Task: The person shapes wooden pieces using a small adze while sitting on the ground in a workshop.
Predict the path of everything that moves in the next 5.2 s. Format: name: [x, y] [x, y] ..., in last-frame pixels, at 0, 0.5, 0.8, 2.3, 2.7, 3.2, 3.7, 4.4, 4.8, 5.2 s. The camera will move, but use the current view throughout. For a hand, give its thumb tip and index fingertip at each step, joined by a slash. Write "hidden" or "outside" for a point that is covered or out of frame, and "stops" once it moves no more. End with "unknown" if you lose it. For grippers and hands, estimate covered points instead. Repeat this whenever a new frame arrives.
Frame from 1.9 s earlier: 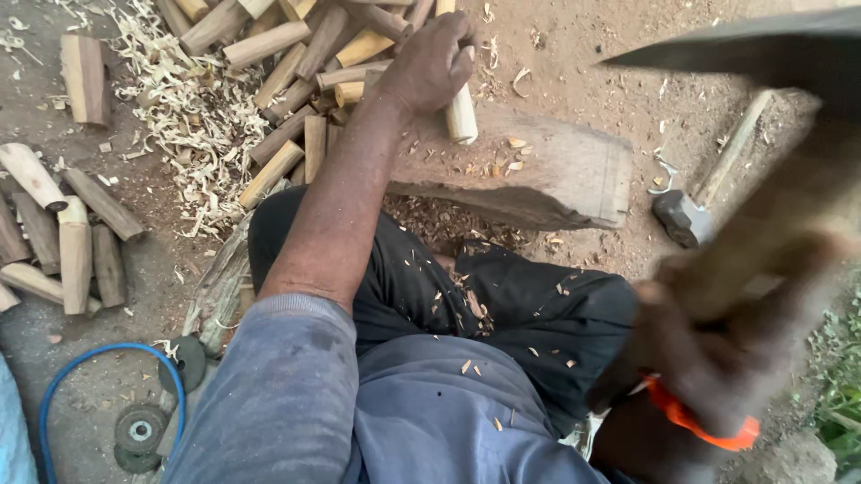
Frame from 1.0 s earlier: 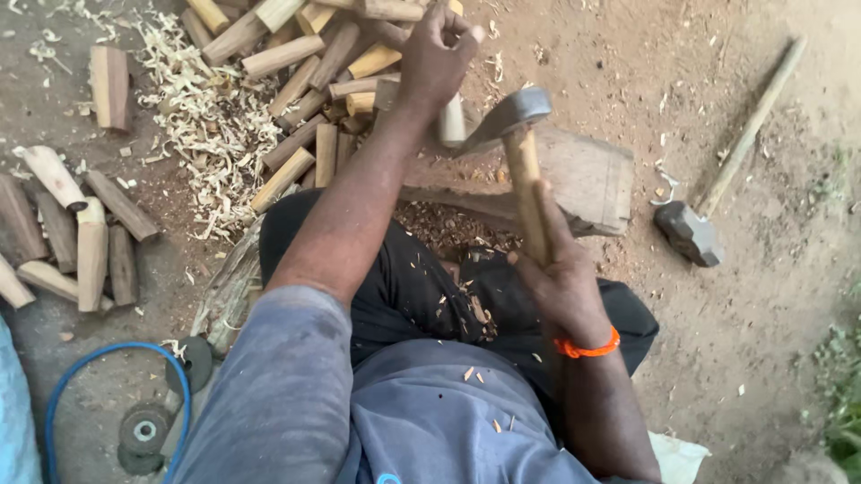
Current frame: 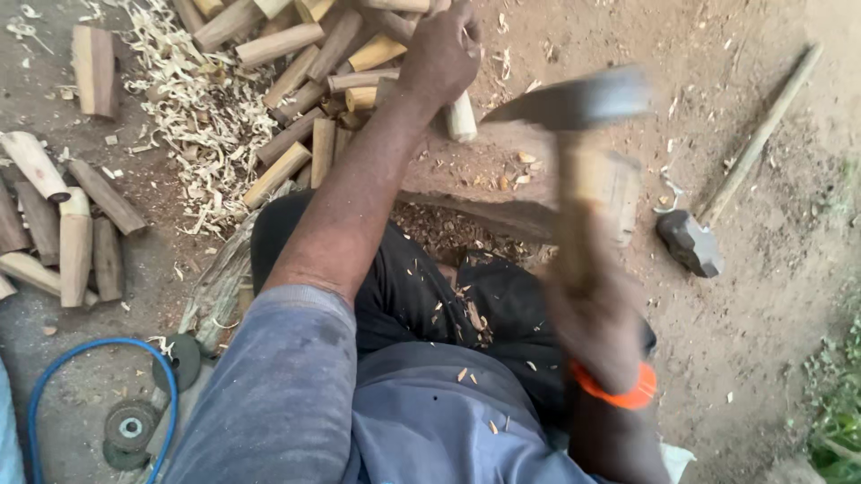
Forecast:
small adze with wooden handle: [581, 172] [520, 165] [644, 210] [610, 276] [623, 236] [644, 222] [599, 215] [626, 178] [569, 195] [563, 191]
yellow and pale wooden handle piece: [459, 108] [455, 102] [508, 103] [63, 226] [183, 160] [510, 134] [517, 123] [518, 134] [514, 131] [512, 123]
left hand: [473, 47]/[473, 39] [470, 43]/[468, 23] [526, 112]/[521, 64] [120, 229]/[58, 225] [209, 185]/[182, 156] [506, 132]/[511, 100] [533, 73]/[540, 88] [540, 91]/[547, 99] [540, 85]/[542, 97] [535, 86]/[537, 97]
right hand: [539, 270]/[573, 206] [516, 257]/[546, 180] [593, 282]/[658, 224] [587, 262]/[581, 269] [596, 285]/[624, 261] [604, 279]/[662, 219] [570, 279]/[614, 215] [598, 259]/[655, 181] [563, 267]/[598, 195] [565, 264]/[596, 189]

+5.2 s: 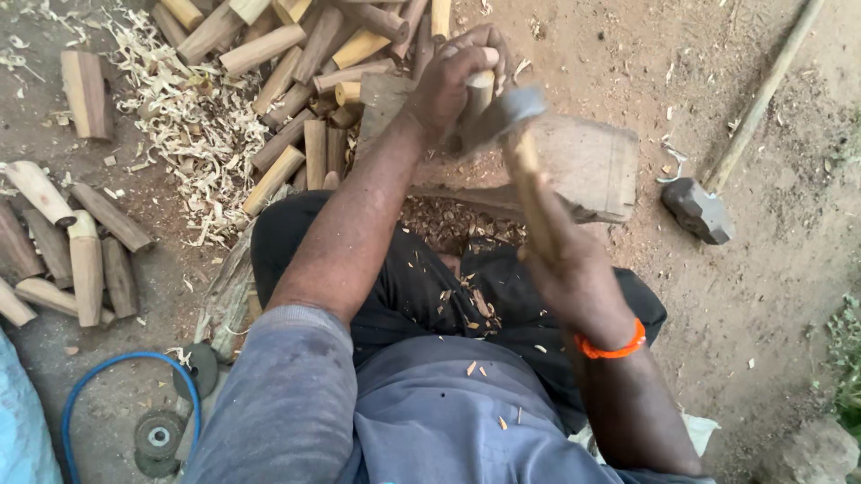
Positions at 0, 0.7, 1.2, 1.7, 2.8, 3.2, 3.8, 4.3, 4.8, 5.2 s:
small adze with wooden handle: [527, 172] [593, 173] [632, 179] [601, 177] [523, 178] [521, 173] [522, 174] [535, 171] [581, 157] [546, 162]
left hand: [495, 61]/[500, 72] [497, 65]/[500, 65] [506, 65]/[500, 73] [500, 59]/[491, 72] [485, 56]/[486, 63] [496, 57]/[490, 66] [494, 63]/[490, 74] [487, 56]/[488, 67] [478, 51]/[486, 64] [489, 61]/[494, 71]
right hand: [539, 249]/[559, 168] [559, 259]/[606, 182] [574, 265]/[640, 191] [553, 258]/[601, 185] [523, 251]/[547, 175] [524, 251]/[549, 179] [530, 251]/[554, 172] [530, 253]/[555, 178] [559, 254]/[599, 178] [538, 246]/[563, 169]

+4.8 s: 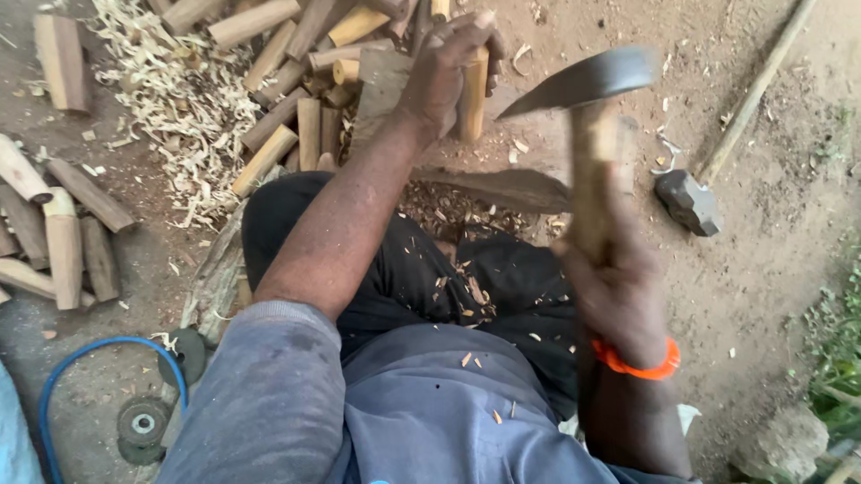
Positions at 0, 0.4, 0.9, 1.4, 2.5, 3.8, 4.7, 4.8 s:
small adze with wooden handle: [593, 155] [557, 158] [567, 164] [586, 162] [532, 165] [602, 161] [610, 162] [527, 162]
yellow and pale wooden handle piece: [472, 97] [492, 96] [483, 98] [479, 104] [484, 95] [474, 99] [474, 101] [477, 94]
left hand: [490, 39]/[496, 53] [502, 50]/[505, 61] [500, 52]/[500, 65] [507, 51]/[502, 63] [505, 47]/[501, 61] [493, 44]/[492, 49] [494, 40]/[497, 61] [494, 37]/[496, 55]
right hand: [564, 251]/[612, 177] [544, 243]/[577, 167] [548, 256]/[590, 181] [553, 255]/[599, 182] [536, 247]/[563, 176] [559, 251]/[608, 178] [561, 252]/[614, 180] [537, 247]/[565, 171]

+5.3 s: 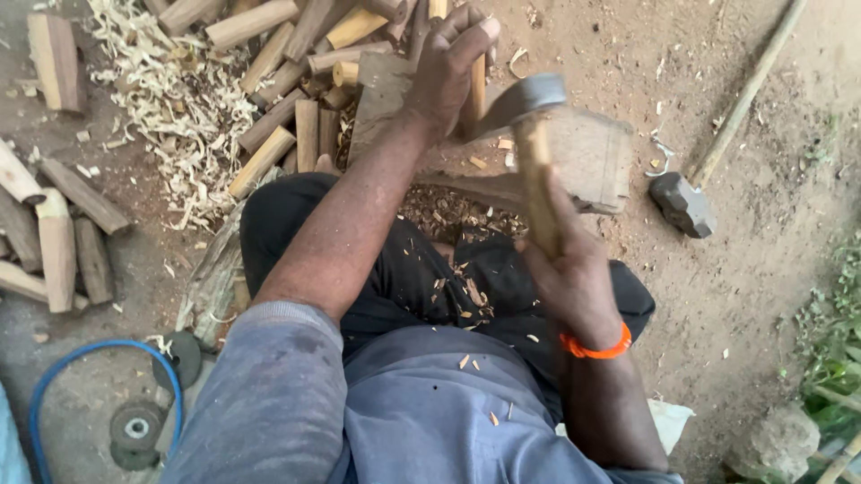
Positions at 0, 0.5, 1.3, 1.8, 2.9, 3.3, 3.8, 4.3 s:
small adze with wooden handle: [534, 161] [571, 151] [539, 163] [583, 148] [623, 203] [617, 242] [649, 190] [654, 198]
yellow and pale wooden handle piece: [474, 93] [474, 93] [466, 95] [466, 91] [448, 74] [17, 200] [7, 262] [7, 262]
light brown wooden handle piece: [307, 134] [307, 134] [307, 134] [307, 134] [307, 134] [307, 134] [307, 134] [340, 94]
left hand: [495, 29]/[490, 43] [493, 36]/[490, 38] [484, 20]/[486, 37] [484, 30]/[486, 43] [460, 25]/outside [67, 175]/[3, 144] [265, 144]/[251, 126] [347, 121]/[330, 65]
right hand: [529, 240]/[560, 165] [549, 241]/[589, 162] [532, 249]/[562, 176] [550, 244]/[595, 168] [585, 257]/[638, 196] [594, 249]/[597, 266] [607, 250]/[671, 206] [608, 257]/[664, 201]

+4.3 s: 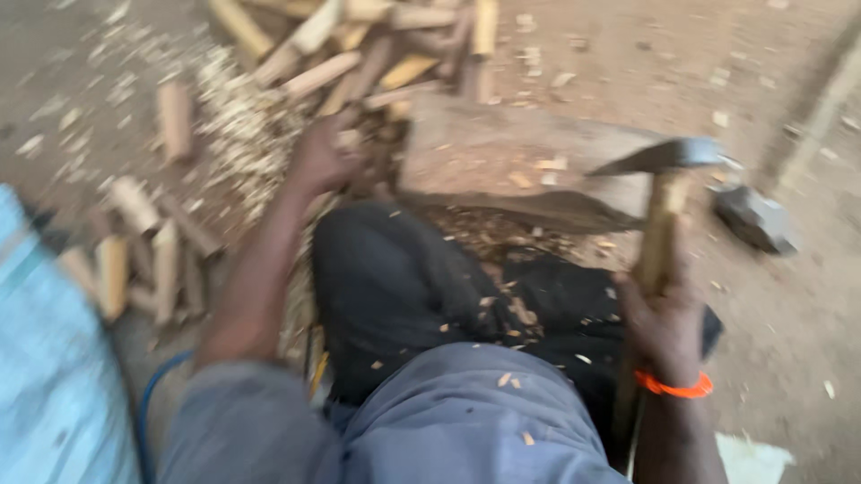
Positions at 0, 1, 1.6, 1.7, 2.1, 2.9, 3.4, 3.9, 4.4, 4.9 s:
small adze with wooden handle: [662, 215] [615, 222] [628, 228] [636, 232] [636, 227] [586, 208] [583, 200] [545, 197] stops
light brown wooden handle piece: [347, 140] [553, 181] [525, 118] [524, 112] [527, 126] [485, 126] stops
left hand: [363, 162]/[346, 116] [538, 210]/[541, 193] [505, 52]/[546, 81] [504, 54]/[545, 65] [540, 116]/[532, 88] [514, 83]/[512, 65] [496, 68]/[508, 89] [502, 93]/[512, 108] [503, 87]/[512, 100] [500, 84]/[509, 101]
right hand: [619, 278]/[672, 217] [589, 280]/[638, 217] [593, 289]/[650, 230] [597, 290]/[656, 231] [598, 285]/[658, 227] [570, 290]/[611, 219] [567, 286]/[602, 211] [555, 285]/[578, 207] [557, 280]/[588, 202] [547, 282]/[571, 211]

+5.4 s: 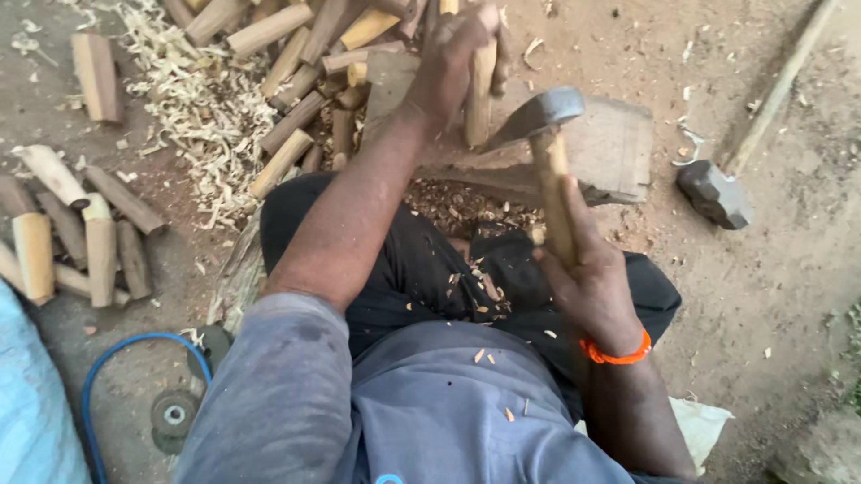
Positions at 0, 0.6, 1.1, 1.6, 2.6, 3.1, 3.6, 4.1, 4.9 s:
small adze with wooden handle: [552, 168] [610, 172] [591, 164] [555, 164] [563, 163] [571, 156] [565, 158] [554, 176] [537, 162]
left hand: [478, 20]/[496, 47] [493, 47]/[508, 58] [493, 42]/[507, 58] [496, 43]/[508, 59] [484, 30]/[497, 53] [494, 43]/[502, 57] [490, 40]/[497, 56] [461, 1]/[488, 30] [492, 46]/[504, 55]
right hand: [539, 254]/[569, 178] [563, 266]/[615, 196] [555, 256]/[605, 174] [546, 259]/[587, 180] [553, 263]/[588, 183] [553, 259]/[593, 176] [552, 262]/[598, 184] [541, 259]/[574, 189] [545, 252]/[571, 171]

